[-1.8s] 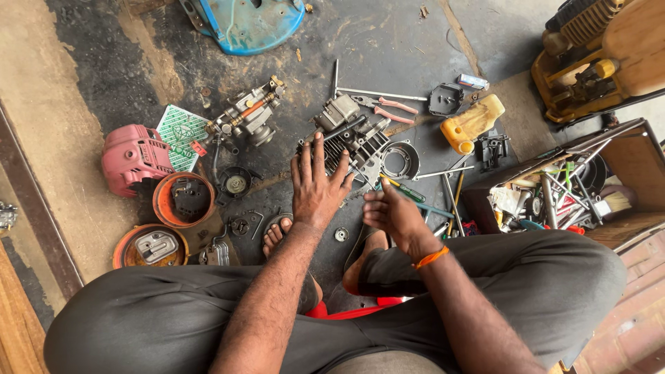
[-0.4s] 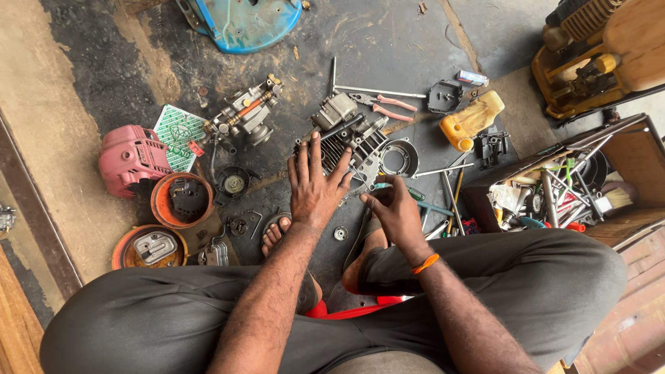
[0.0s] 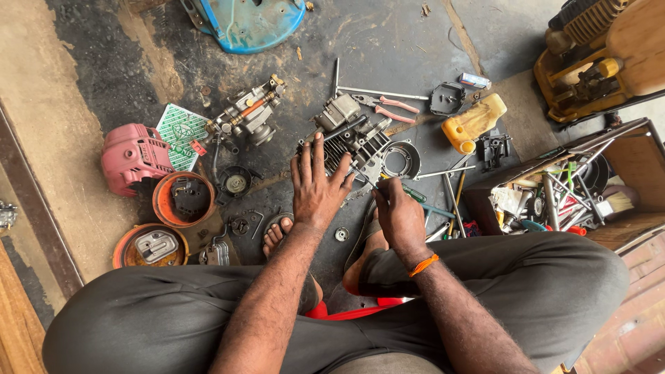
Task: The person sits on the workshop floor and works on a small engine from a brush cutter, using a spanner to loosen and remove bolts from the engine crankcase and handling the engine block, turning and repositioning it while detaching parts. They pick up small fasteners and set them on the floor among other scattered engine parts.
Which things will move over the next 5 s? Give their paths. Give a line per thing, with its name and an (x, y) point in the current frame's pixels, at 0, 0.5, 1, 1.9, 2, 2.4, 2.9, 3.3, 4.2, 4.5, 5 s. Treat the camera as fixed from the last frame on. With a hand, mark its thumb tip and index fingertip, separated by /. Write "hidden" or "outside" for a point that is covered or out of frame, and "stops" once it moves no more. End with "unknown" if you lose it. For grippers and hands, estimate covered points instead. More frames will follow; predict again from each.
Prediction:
right hand: (373, 192)/(384, 187) (369, 188)/(375, 187) (370, 185)/(376, 176) (370, 198)/(384, 188) (373, 193)/(381, 190) (370, 190)/(378, 185) (374, 180)/(368, 182) (375, 181)/(370, 182) (379, 176)/(365, 188) (368, 199)/(392, 180) (383, 177)/(367, 192)

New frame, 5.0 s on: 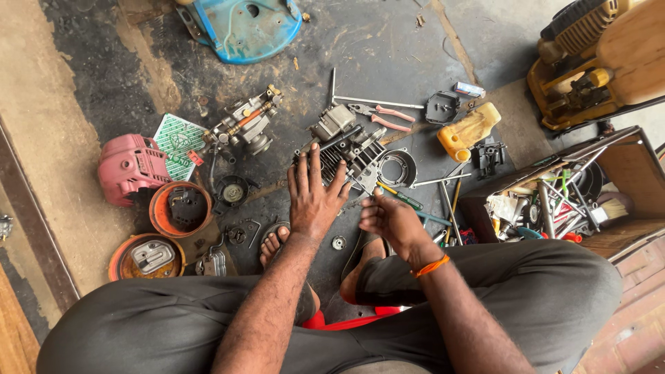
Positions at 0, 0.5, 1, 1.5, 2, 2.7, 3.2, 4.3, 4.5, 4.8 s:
small metal hex key: (361, 188) (361, 187) (361, 187) (363, 187) (362, 186) (361, 186) (362, 186) (362, 193) (359, 198) (353, 202)
right hand: (378, 188)/(362, 203) (376, 186)/(365, 196) (369, 191)/(364, 199) (364, 205)/(375, 196) (364, 204)/(386, 194) (360, 213)/(384, 188) (364, 202)/(375, 202) (369, 206)/(376, 205) (366, 211)/(371, 213) (357, 216)/(364, 217)

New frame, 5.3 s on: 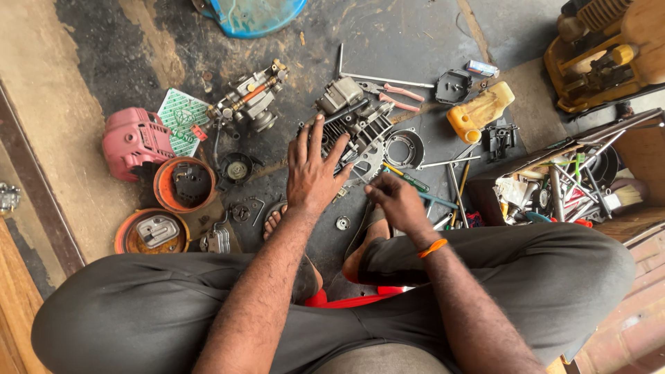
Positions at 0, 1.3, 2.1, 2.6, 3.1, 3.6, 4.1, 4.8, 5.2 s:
small metal hex key: (359, 178) hidden (357, 199) stops
left hand: (354, 162)/(347, 129) (357, 165)/(341, 120) (249, 133)/(243, 137) (286, 124)/(288, 113) (289, 121)/(290, 113) (290, 123)/(291, 118) (276, 121)/(268, 114) (305, 167)/(315, 154) (361, 323)/(431, 300)
right hand: (365, 190)/(371, 194) (360, 209)/(364, 204) (425, 155)/(431, 142) (606, 154)/(602, 156) (607, 169)/(615, 175) (592, 183)/(605, 183) (579, 177)/(597, 181) (544, 206)/(529, 192) (492, 249)/(490, 227)

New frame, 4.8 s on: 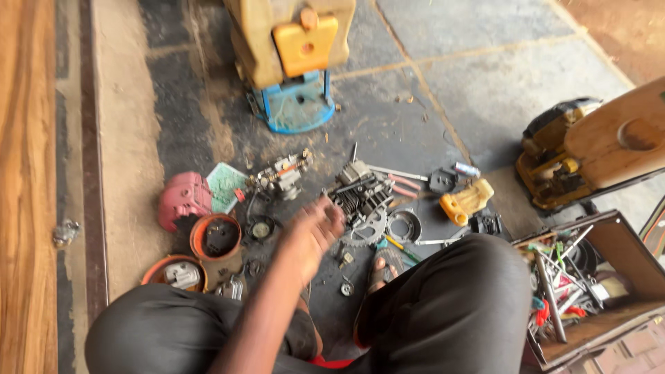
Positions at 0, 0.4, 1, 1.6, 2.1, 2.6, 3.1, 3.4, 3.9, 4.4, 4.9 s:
small steel bolt: hidden (384, 328) hidden hidden (400, 275) (388, 248) (380, 228) (376, 219) (367, 214) (366, 212) hidden
left hand: (321, 205)/(329, 198) (357, 288)/(409, 284) outside (380, 294)/(403, 294) (396, 271)/(396, 271) (461, 268)/(460, 263) (380, 206)/(374, 203) (361, 217)/(347, 209) (364, 218)/(357, 205) (364, 216)/(358, 204) (361, 212)/(356, 207)
right hand: (495, 238)/(486, 234) (461, 273)/(461, 261) (542, 283)/(558, 271) (398, 339)/(402, 317) (411, 282)/(411, 272) (421, 111)/(427, 103) (435, 168)/(427, 164) (387, 215)/(380, 213) (375, 213)/(372, 212) (371, 209)/(370, 208) (370, 209)/(370, 207)

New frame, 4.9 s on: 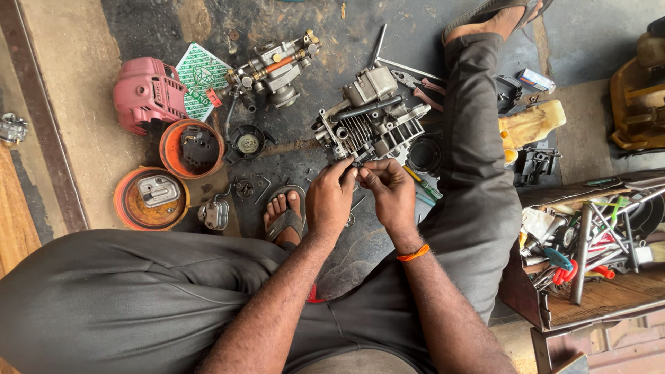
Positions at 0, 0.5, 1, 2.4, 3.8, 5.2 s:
small black ignition coil: (359, 159) (361, 159) (361, 160) (368, 174) (367, 169) (369, 160)
left hand: (353, 171)/(348, 160) (352, 172)/(349, 161) (354, 172)/(351, 161) (367, 184)/(368, 171) (365, 181)/(360, 168) (364, 174)/(360, 162)
right hand: (364, 170)/(366, 166) (363, 172)/(365, 168) (362, 172)/(363, 168) (374, 188)/(387, 176) (381, 173)/(386, 172) (380, 164)/(376, 164)

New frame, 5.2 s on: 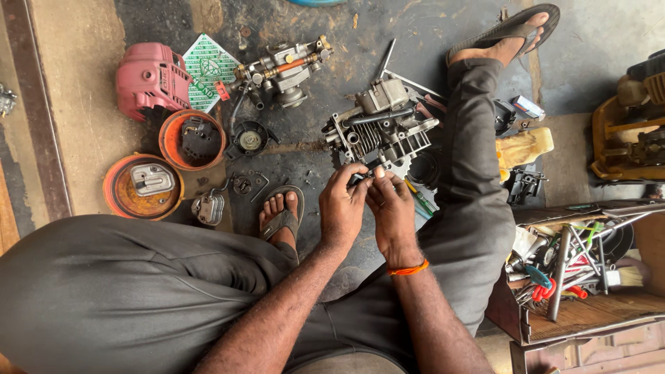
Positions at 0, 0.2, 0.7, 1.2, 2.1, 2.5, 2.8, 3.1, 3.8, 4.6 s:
left hand: (368, 180)/(364, 169) (368, 179)/(364, 169) (366, 177)/(354, 168) (370, 172)/(331, 126) (366, 176)/(357, 164) (366, 175)/(356, 165) (370, 174)/(349, 144) (371, 174)/(335, 114) stops
right hand: (384, 173)/(379, 172) (385, 168)/(376, 172) (383, 166)/(375, 167) (382, 163)/(374, 165) (382, 166)/(374, 165) (382, 165)/(374, 164) (382, 163)/(373, 166) (383, 163)/(373, 165) (382, 161)/(372, 159) (382, 156)/(389, 149)

